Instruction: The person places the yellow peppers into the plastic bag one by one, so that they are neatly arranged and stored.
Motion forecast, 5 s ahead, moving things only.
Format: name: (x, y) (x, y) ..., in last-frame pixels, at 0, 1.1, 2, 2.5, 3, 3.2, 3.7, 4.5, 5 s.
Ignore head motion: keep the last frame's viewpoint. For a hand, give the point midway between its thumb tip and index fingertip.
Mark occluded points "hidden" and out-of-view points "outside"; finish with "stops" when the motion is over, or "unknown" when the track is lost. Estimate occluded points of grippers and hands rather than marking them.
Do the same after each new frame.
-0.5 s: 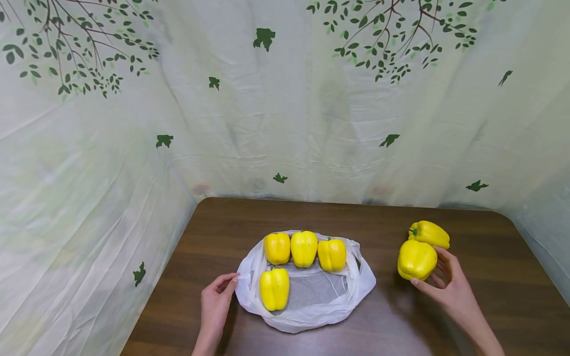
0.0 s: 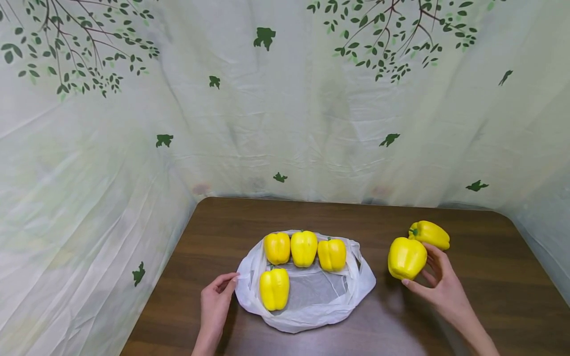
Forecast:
yellow bell pepper: (407, 258) (381, 261) (368, 263) (358, 266) (349, 268) (347, 270) (339, 271) (328, 275) (320, 280)
right hand: (403, 260) (377, 264) (365, 265) (355, 267) (347, 270) (344, 271) (336, 272) (325, 274) (318, 279)

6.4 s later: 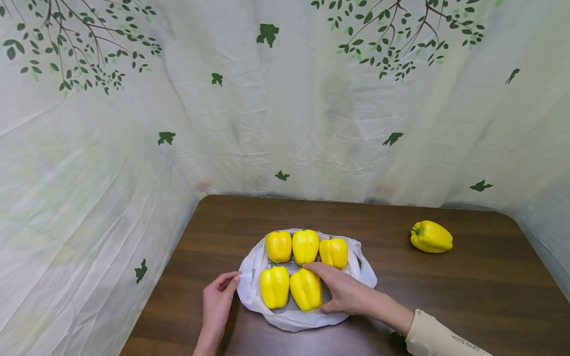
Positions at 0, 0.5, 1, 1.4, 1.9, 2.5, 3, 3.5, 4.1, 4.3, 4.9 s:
right hand: (303, 288) (300, 285) (299, 287) (299, 287) (303, 283) (318, 282) (332, 286) (346, 284) (365, 279) (372, 277) (402, 267)

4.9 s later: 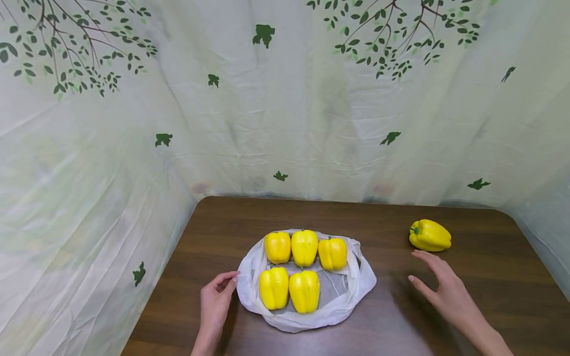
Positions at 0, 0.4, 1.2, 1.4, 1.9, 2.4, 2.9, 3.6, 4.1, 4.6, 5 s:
yellow bell pepper: (430, 235) (430, 235) (430, 235) (430, 235) (430, 235) (429, 234) (430, 236) (435, 243) (435, 248) (428, 249) (424, 250)
right hand: (401, 266) (414, 260) (418, 242) (417, 239) (417, 232) (418, 231) (420, 232) (427, 239) (426, 245) (419, 249) (417, 250)

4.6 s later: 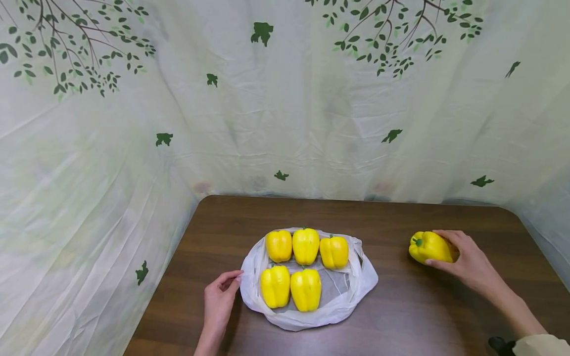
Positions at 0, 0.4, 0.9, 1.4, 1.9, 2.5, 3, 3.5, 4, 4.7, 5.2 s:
yellow bell pepper: (430, 247) (426, 248) (418, 252) (410, 256) (404, 259) (398, 263) (392, 261) (383, 263) (376, 269) (364, 272) (353, 276)
right hand: (421, 248) (419, 249) (413, 253) (406, 258) (399, 258) (394, 262) (389, 261) (380, 261) (373, 263) (362, 265) (352, 268)

